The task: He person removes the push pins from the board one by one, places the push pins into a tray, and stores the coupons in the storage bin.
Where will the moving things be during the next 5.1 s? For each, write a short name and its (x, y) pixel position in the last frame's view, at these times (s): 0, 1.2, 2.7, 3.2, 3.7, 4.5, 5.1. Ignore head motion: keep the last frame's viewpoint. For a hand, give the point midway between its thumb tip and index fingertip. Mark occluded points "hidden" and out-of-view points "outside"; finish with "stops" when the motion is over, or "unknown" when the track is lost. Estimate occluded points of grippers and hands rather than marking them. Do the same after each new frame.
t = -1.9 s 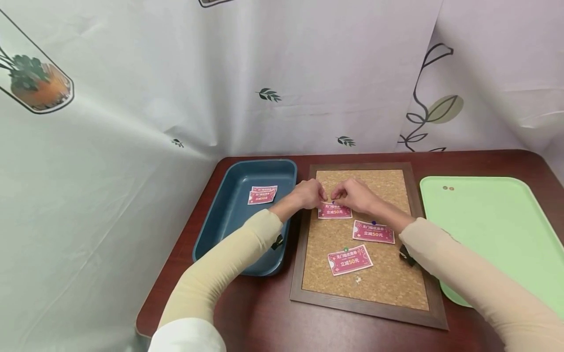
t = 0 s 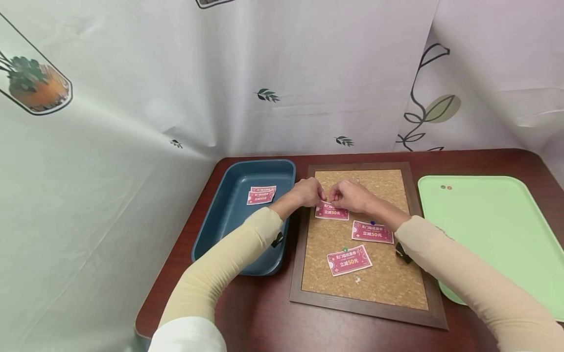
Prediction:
pink coupon: (332, 211) (324, 199) (265, 188) (259, 194) (256, 197) (255, 200) (257, 203)
dark push pin: (332, 201) (343, 194) (415, 188) (437, 191) (450, 191) stops
left hand: (321, 205) (312, 186) (248, 178) (242, 185) (239, 190) stops
right hand: (331, 205) (342, 195) (416, 188) (439, 190) (454, 189) (457, 186) (458, 184)

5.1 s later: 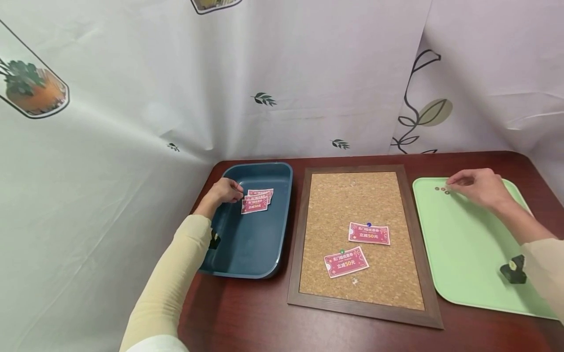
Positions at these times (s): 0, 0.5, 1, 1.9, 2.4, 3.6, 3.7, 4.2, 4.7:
left hand: (236, 194) (236, 190) (236, 183) (251, 159) (277, 155) (341, 172) (344, 174) (352, 193) (353, 215)
right hand: (451, 186) (455, 181) (453, 172) (440, 166) (426, 167) (376, 211) (375, 214) (370, 223) (367, 226)

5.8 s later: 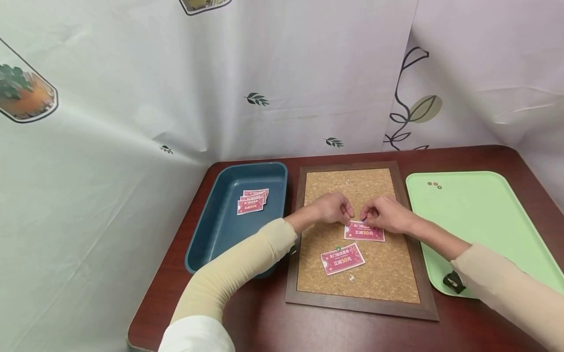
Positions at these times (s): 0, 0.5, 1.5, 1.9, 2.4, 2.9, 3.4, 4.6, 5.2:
pink coupon: (364, 232) (364, 231) (364, 230) (364, 231) (364, 226) (360, 214) (343, 200) (276, 189) (261, 198)
blue push pin: (363, 220) (362, 219) (363, 219) (365, 218) (368, 215) (377, 201) (396, 197) (430, 185) (434, 188)
left hand: (348, 222) (348, 223) (348, 223) (348, 223) (348, 220) (344, 206) (327, 191) (256, 183) (241, 192)
right hand: (362, 223) (362, 222) (363, 224) (365, 222) (366, 216) (376, 204) (396, 196) (433, 184) (436, 187)

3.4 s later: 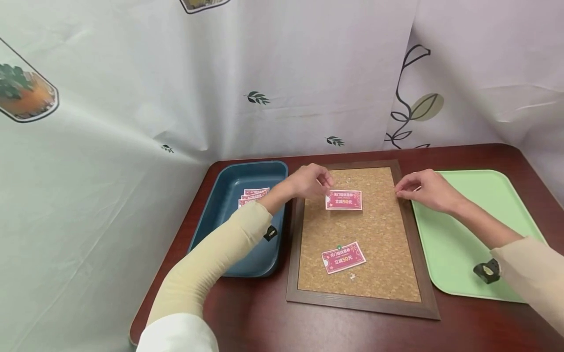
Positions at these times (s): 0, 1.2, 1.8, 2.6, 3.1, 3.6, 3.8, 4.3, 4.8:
pink coupon: (344, 199) (276, 189) (261, 198) (250, 209) (252, 214) stops
blue push pin: (397, 196) (431, 184) (435, 187) stops
left hand: (327, 190) (257, 182) (242, 191) (233, 201) (230, 197) (235, 186) (241, 184) (265, 179) (288, 184)
right hand: (397, 195) (434, 183) (438, 186) (437, 188) (438, 185) (440, 175) (438, 171) (422, 167) (400, 174)

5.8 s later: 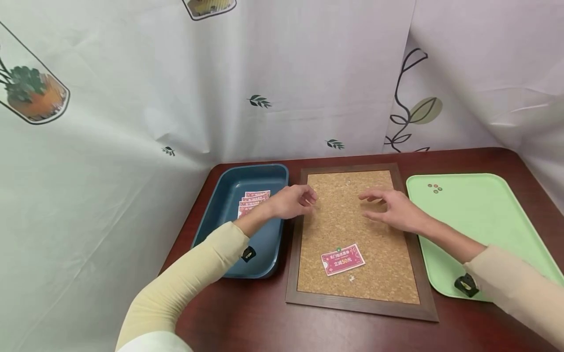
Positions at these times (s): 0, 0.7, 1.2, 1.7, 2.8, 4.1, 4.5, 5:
left hand: (311, 207) (321, 229) (324, 244) (324, 253) (327, 258) stops
right hand: (361, 207) (345, 233) (338, 246) (338, 252) stops

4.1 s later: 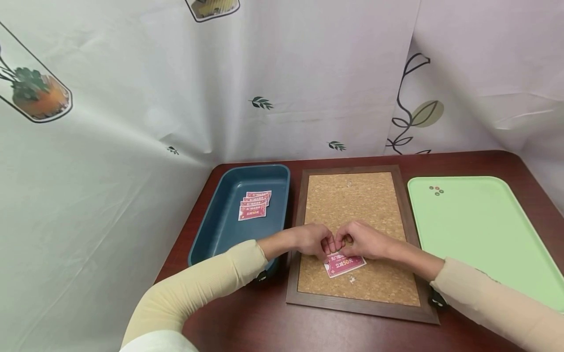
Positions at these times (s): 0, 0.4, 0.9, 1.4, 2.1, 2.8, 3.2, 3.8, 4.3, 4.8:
pink coupon: (345, 263) (344, 263) (344, 263) (345, 263) (344, 263) (344, 263) (344, 262) (340, 255) (331, 239) (314, 220)
green push pin: (339, 251) (339, 251) (340, 251) (339, 251) (339, 251) (339, 250) (339, 249) (338, 242) (352, 227) (372, 213)
left hand: (327, 261) (326, 261) (326, 261) (326, 260) (326, 260) (326, 259) (326, 257) (325, 247) (315, 231) (297, 212)
right hand: (338, 254) (338, 254) (338, 253) (338, 253) (339, 253) (339, 252) (339, 251) (340, 243) (352, 229) (372, 213)

